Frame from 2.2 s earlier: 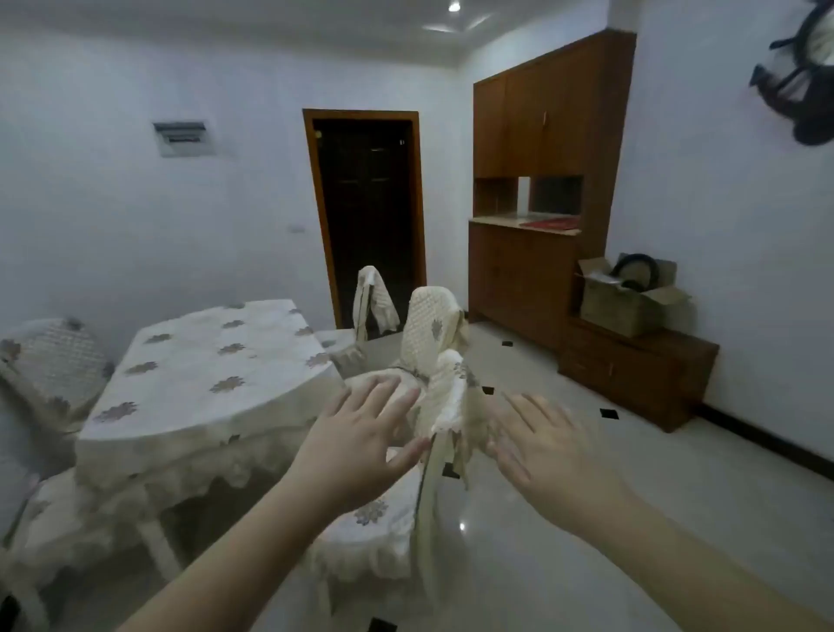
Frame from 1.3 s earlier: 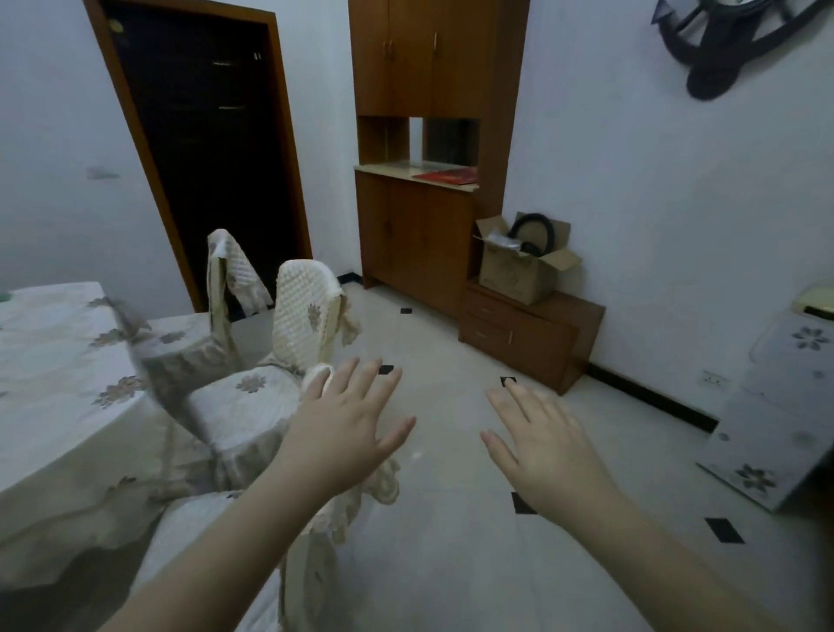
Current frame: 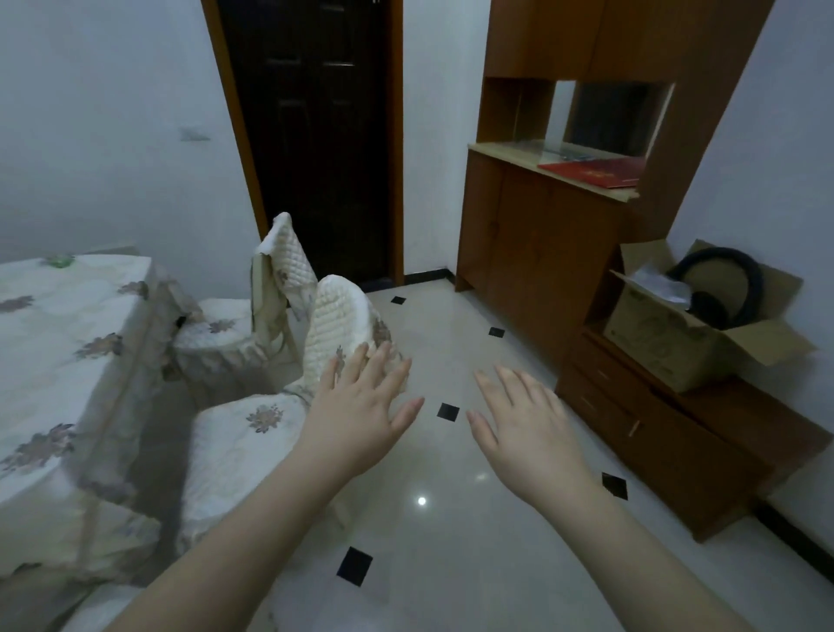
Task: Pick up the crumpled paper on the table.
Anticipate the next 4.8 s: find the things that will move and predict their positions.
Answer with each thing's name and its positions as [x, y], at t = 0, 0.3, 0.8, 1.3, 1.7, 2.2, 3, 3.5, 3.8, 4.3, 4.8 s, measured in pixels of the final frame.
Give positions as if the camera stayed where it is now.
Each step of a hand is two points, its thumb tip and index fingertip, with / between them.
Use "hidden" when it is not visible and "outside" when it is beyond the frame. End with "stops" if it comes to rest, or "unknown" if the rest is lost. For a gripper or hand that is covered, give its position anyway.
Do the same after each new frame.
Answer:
left hand: [418, 391]/[408, 346] [414, 334]/[402, 306] [426, 259]/[408, 246] [388, 232]/[372, 228] [382, 211]/[367, 207] [362, 202]/[343, 203] [265, 208]/[236, 213] [207, 223]/[180, 227] [186, 221]/[159, 222] [149, 231]/[120, 232] [32, 291]/outside
right hand: [470, 406]/[477, 364] [454, 335]/[458, 306] [456, 259]/[452, 242] [407, 229]/[402, 215] [398, 207]/[393, 197] [378, 192]/[370, 185] [270, 198]/[252, 197] [212, 212]/[191, 210] [190, 198]/[164, 207] [159, 213]/[134, 218] [73, 271]/[43, 271]

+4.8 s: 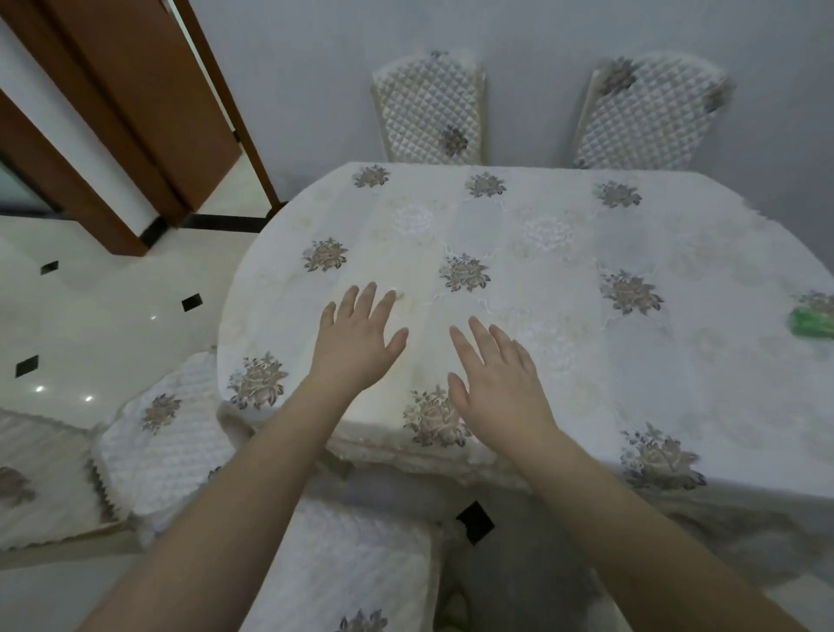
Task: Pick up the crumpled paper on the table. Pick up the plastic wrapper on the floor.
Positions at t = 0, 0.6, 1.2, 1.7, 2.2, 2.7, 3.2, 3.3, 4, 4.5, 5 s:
crumpled white paper ball: [395, 293] hidden hidden [580, 391] outside outside hidden hidden hidden hidden hidden
left hand: [402, 327]/[389, 287] [400, 307]/[401, 278] [423, 318]/[430, 309] [589, 383]/[604, 374] outside outside unknown
right hand: [454, 373]/[456, 328] [452, 330]/[458, 305] [482, 349]/[489, 327] [629, 443]/[644, 396] outside outside unknown

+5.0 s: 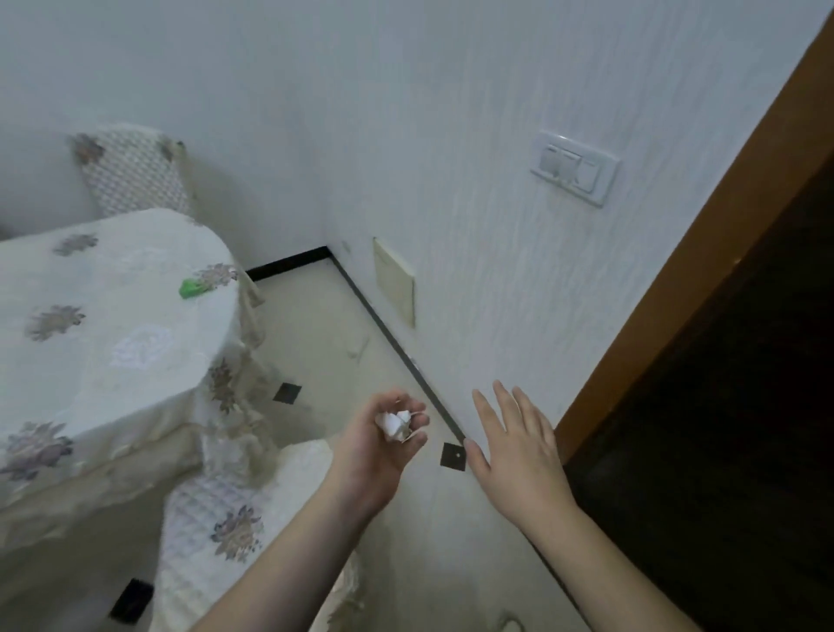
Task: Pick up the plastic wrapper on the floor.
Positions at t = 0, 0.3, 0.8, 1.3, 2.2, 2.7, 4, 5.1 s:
crumpled white paper ball: [395, 425] [410, 369] [347, 330] [266, 262] [185, 234] [155, 244] [233, 196] [281, 200]
small green wrapper: [194, 287] [194, 287] [194, 287] [194, 287] [194, 287] [194, 287] hidden [345, 221]
left hand: [409, 397]/[409, 397] [417, 345]/[420, 347] [348, 311]/[352, 308] [266, 242]/[270, 246] [179, 223]/[184, 224] [148, 231]/[156, 234] [237, 184]/[241, 191] [282, 192]/[291, 193]
right hand: [467, 431]/[479, 379] [480, 361]/[479, 318] [397, 316]/[389, 284] [311, 274]/[304, 252] [211, 248]/[189, 237] [195, 287]/[169, 284] [284, 191]/[292, 192] [342, 217]/[340, 219]

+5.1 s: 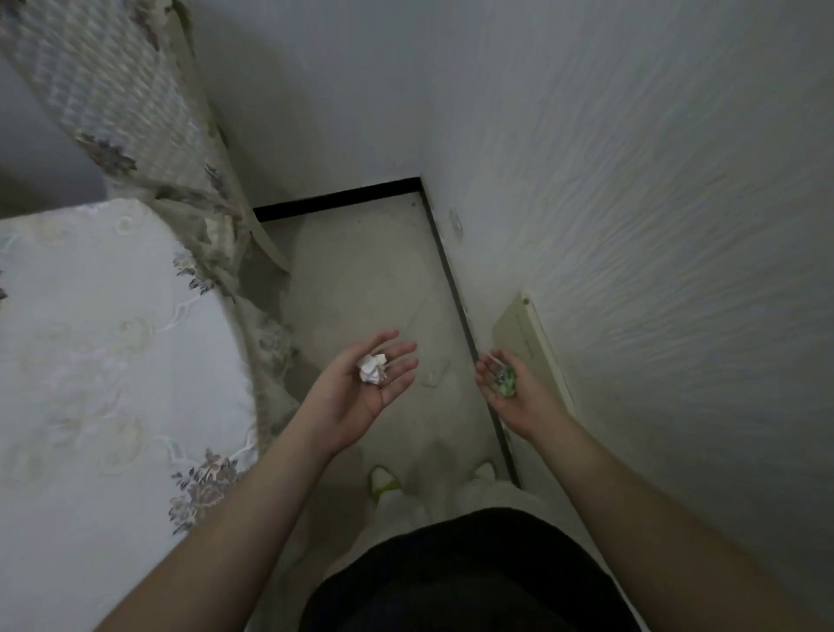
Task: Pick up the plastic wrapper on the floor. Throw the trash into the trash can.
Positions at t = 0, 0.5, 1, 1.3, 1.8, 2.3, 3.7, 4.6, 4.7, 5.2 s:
crumpled white paper ball: [374, 369] [394, 346] [404, 352] [405, 362] [390, 369] [390, 367] [224, 455] outside outside outside
small green wrapper: [503, 378] [466, 359] [456, 367] [442, 365] [431, 366] [440, 371] hidden hidden hidden hidden
clear plastic wrapper: [435, 373] [435, 373] [435, 373] [435, 373] [435, 373] [433, 379] [337, 321] [139, 394] [124, 434] outside
left hand: [381, 342]/[401, 335] [396, 327]/[404, 324] [407, 339]/[416, 338] [408, 351]/[415, 349] [392, 358]/[400, 356] [392, 356]/[399, 353] [228, 410]/[242, 402] outside outside outside
right hand: [495, 349]/[490, 355] [456, 341]/[452, 342] [445, 364]/[448, 375] [428, 370]/[437, 365] [420, 382]/[435, 356] [431, 376]/[439, 375] [297, 314]/[300, 321] [14, 383]/[93, 401] outside/[88, 410] outside

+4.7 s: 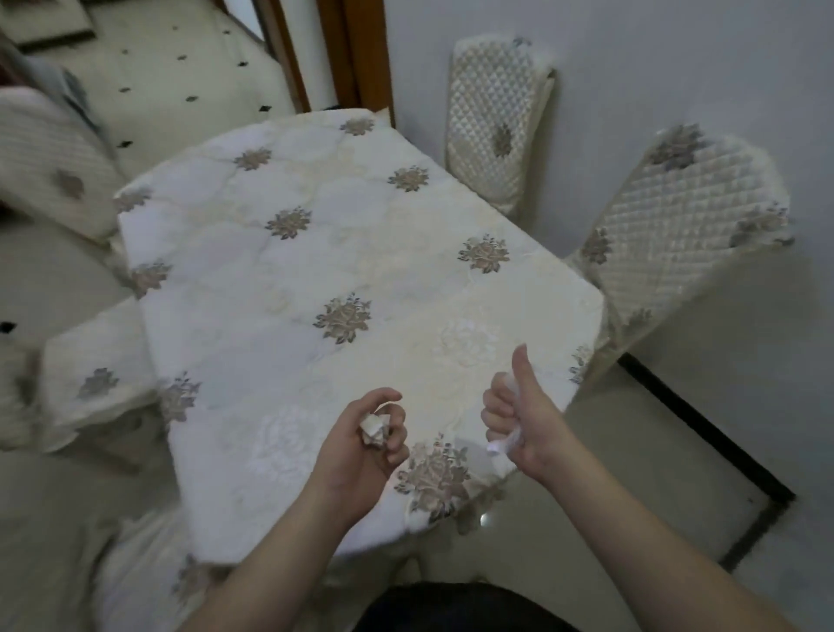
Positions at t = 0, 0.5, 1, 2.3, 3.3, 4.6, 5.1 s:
crumpled white paper ball: [375, 427] outside outside hidden hidden outside outside
clear plastic wrapper: [506, 424] [334, 474] outside outside outside outside outside
left hand: [393, 400]/[402, 399] [177, 603]/[189, 591] outside unknown
right hand: [514, 348]/[518, 400] [288, 448]/[301, 456] outside outside unknown

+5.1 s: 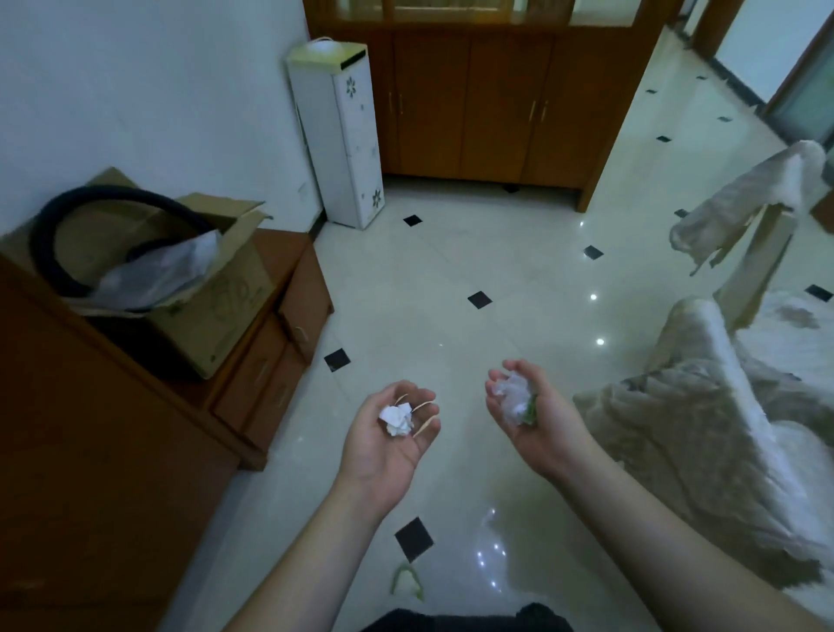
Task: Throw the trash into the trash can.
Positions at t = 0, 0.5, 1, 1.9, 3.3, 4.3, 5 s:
crumpled white paper ball: [396, 418] [466, 245] [538, 163] [599, 100] [780, 63] outside outside
small green wrapper: [529, 410] [568, 281] [609, 189] [649, 121] [808, 81] outside outside
clear plastic wrapper: [512, 395] [558, 271] [602, 182] [646, 117] [808, 79] outside outside
left hand: [403, 394]/[415, 394] [475, 230]/[485, 233] [547, 155]/[554, 155] [609, 96]/[611, 95] [794, 61]/[788, 61] outside outside
right hand: [507, 366]/[503, 369] [560, 248]/[556, 250] [605, 165]/[601, 167] [653, 107]/[650, 106] [819, 74]/[817, 72] outside outside

